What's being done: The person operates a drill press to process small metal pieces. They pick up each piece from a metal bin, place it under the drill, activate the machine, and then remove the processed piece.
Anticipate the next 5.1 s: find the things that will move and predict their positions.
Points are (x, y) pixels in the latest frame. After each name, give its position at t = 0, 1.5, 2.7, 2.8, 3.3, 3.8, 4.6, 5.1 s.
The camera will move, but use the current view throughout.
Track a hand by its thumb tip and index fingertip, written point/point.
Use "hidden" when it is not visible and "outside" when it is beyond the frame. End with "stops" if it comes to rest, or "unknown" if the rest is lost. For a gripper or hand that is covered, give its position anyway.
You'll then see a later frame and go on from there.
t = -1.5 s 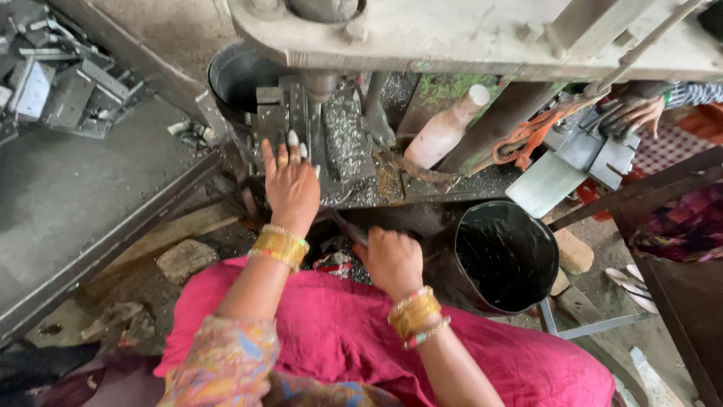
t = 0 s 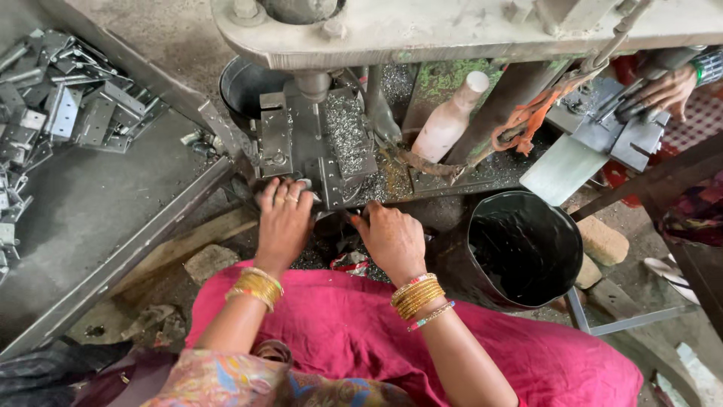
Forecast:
bent metal drill press lever: (348, 217) (360, 241) (360, 243) (366, 240) (349, 225) stops
steel hinge with holes: (312, 164) (303, 137) (292, 110) (307, 110) (291, 119) stops
steel hinge with holes: hidden hidden hidden hidden hidden hidden (69, 262) (45, 249)
steel hinge with holes: hidden hidden hidden hidden hidden (81, 209) (89, 230) (74, 231)
left hand: (310, 208)/(310, 184) (306, 170)/(299, 167) (315, 143)/(311, 139) (315, 147)/(313, 137) (65, 215)/outside (95, 235)/(93, 234) (48, 279)/(38, 287) (97, 282)/(75, 262)
right hand: (353, 218)/(373, 220) (361, 258)/(378, 259) (368, 256)/(388, 255) (369, 261)/(387, 259) (392, 197)/(394, 195) (399, 199)/(402, 202) (391, 223)/(397, 218) (390, 223)/(396, 221)

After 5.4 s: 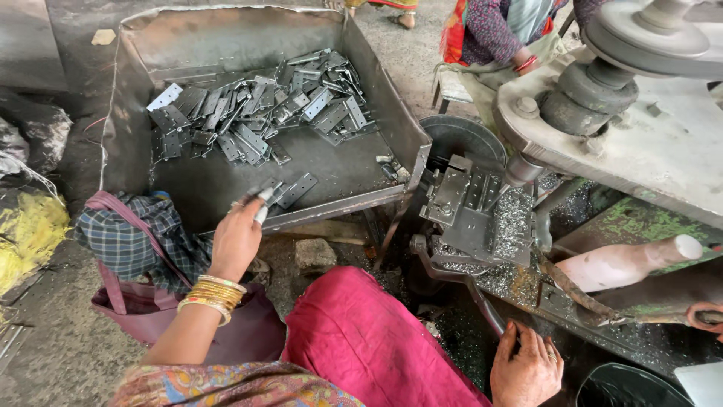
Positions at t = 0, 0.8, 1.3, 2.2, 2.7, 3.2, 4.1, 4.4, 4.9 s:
bent metal drill press lever: (486, 308) (484, 308) (491, 313) (492, 301) (492, 292) stops
left hand: (254, 223)/(263, 201) (262, 228)/(261, 202) (278, 224)/(268, 203) (298, 229)/(289, 215) (283, 228)/(270, 214) (277, 224)/(262, 213) (277, 220)/(262, 210) (275, 219)/(260, 209) (275, 217)/(261, 205)
right hand: (512, 324)/(517, 323) (493, 325)/(506, 319) (501, 342)/(518, 331) unknown

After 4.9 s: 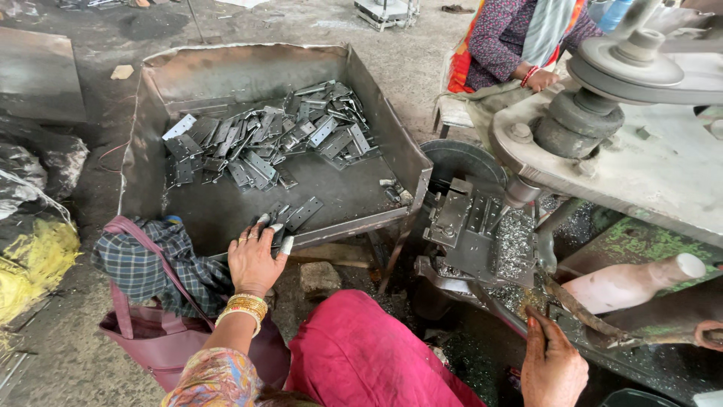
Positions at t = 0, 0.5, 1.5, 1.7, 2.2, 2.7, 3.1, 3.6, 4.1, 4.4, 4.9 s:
bent metal drill press lever: (500, 313) (500, 313) (500, 313) (489, 304) (491, 319) (491, 323) (489, 324) stops
steel hinge with holes: (267, 216) (267, 216) (267, 216) (267, 219) (475, 238) (474, 250) (471, 248) (468, 242) stops
left hand: (287, 241)/(273, 230) (286, 240)/(271, 228) (271, 246)/(270, 226) (271, 229)/(275, 213) (457, 251)/(465, 240) (460, 272)/(463, 250) (459, 273)/(458, 249) (456, 261)/(450, 253) stops
right hand: (532, 320)/(534, 308) (528, 319)/(529, 308) (518, 318)/(517, 309) (507, 320)/(513, 312) (497, 342)/(508, 327) (494, 339)/(504, 326) (493, 340)/(502, 326) (492, 340)/(502, 328) (484, 339)/(494, 329) (483, 337)/(493, 322) (482, 339)/(491, 321)

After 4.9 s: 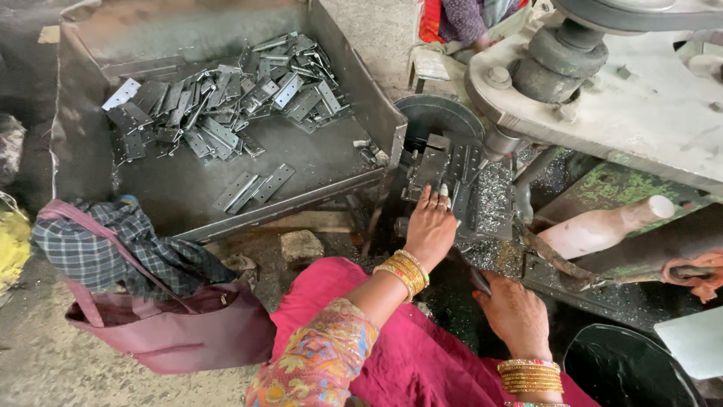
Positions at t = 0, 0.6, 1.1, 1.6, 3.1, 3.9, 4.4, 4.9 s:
bent metal drill press lever: (477, 277) (467, 270) (461, 298) (460, 287) (460, 277) (451, 283) (455, 294) (453, 292)
steel hinge with holes: (465, 162) (465, 162) (464, 148) (462, 141) hidden hidden hidden hidden
steel hinge with holes: (458, 197) (454, 192) (452, 181) (454, 173) (454, 172) (440, 201) (450, 185) (452, 177)
left hand: (447, 220)/(442, 211) (456, 217)/(445, 197) (455, 211)/(443, 197) (451, 203)/(446, 191) (458, 203)/(444, 188) (443, 224)/(430, 208) (455, 206)/(443, 187) (448, 200)/(442, 191)
right hand: (474, 294)/(483, 277) (472, 289)/(483, 274) (455, 311)/(469, 311) (455, 307)/(472, 315) (463, 298)/(477, 297) (459, 305)/(468, 304) (449, 309)/(466, 315) (449, 305)/(467, 313)

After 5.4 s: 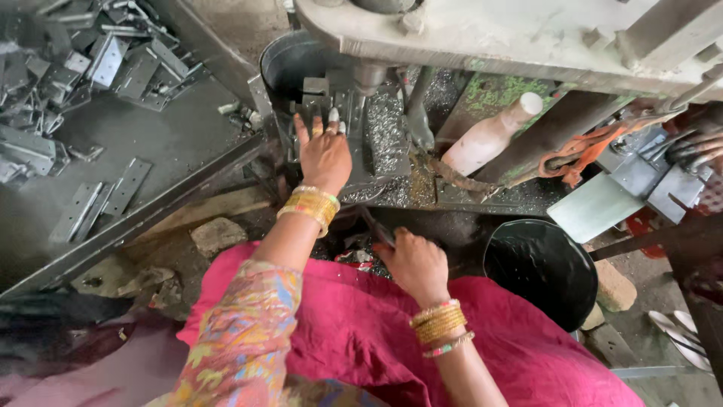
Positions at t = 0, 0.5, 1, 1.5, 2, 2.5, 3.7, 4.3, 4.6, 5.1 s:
bent metal drill press lever: (377, 228) (381, 242) (376, 233) (380, 244) (383, 246) (382, 226) (383, 244) (386, 248) (385, 245) (382, 250)
steel hinge with holes: (343, 113) (346, 120) (346, 120) (346, 120) (346, 120) (346, 120) (346, 120) (352, 101) (345, 83) (343, 83)
steel hinge with holes: (81, 211) (81, 211) (126, 178) (185, 164) (341, 166) (349, 155) (344, 145) (349, 142) (343, 124) (344, 123)
left hand: (340, 145)/(338, 134) (280, 164)/(279, 151) (130, 189)/(131, 193) (173, 169)/(176, 156) (330, 158)/(323, 143) (352, 174)/(342, 160) (352, 169)/(343, 161) (351, 169)/(342, 156) (352, 156)/(343, 143) (345, 149)/(341, 135)
right hand: (384, 255)/(403, 255) (390, 257)/(401, 248) (392, 248)/(401, 244) (392, 255)/(401, 247) (393, 258)/(403, 249) (389, 245)/(406, 241) (388, 259)/(409, 262) (387, 264)/(406, 267) (385, 256)/(406, 259) (385, 261)/(404, 265)

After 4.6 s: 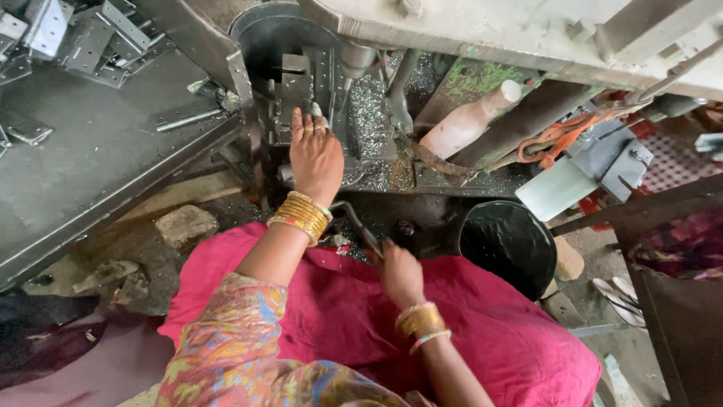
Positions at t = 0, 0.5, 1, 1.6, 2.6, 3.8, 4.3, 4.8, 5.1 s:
bent metal drill press lever: (365, 234) (361, 239) (367, 235) (361, 214) (371, 225) (369, 221) (372, 217) (355, 213) (351, 207)
steel hinge with holes: (325, 110) (326, 109) (332, 96) (328, 97) (336, 129) (334, 103) (336, 98) (316, 101) (316, 101)
steel hinge with holes: (188, 115) (188, 115) (188, 115) (188, 115) (188, 115) (188, 115) (188, 115) (147, 111) (126, 108)
left hand: (330, 143)/(320, 129) (323, 136)/(318, 120) (326, 123)/(321, 110) (341, 142)/(337, 137) (336, 160)/(329, 152) (329, 137)/(327, 123) (334, 125)/(327, 116) (214, 124)/(206, 116) (175, 125)/(173, 118)
right hand: (366, 244)/(386, 247) (365, 249)/(384, 253) (365, 254)/(382, 258) (365, 228)/(384, 226) (372, 249)/(384, 252) (370, 247)/(392, 253) (372, 241)/(393, 245) (370, 208)/(387, 206) (365, 198)/(379, 201)

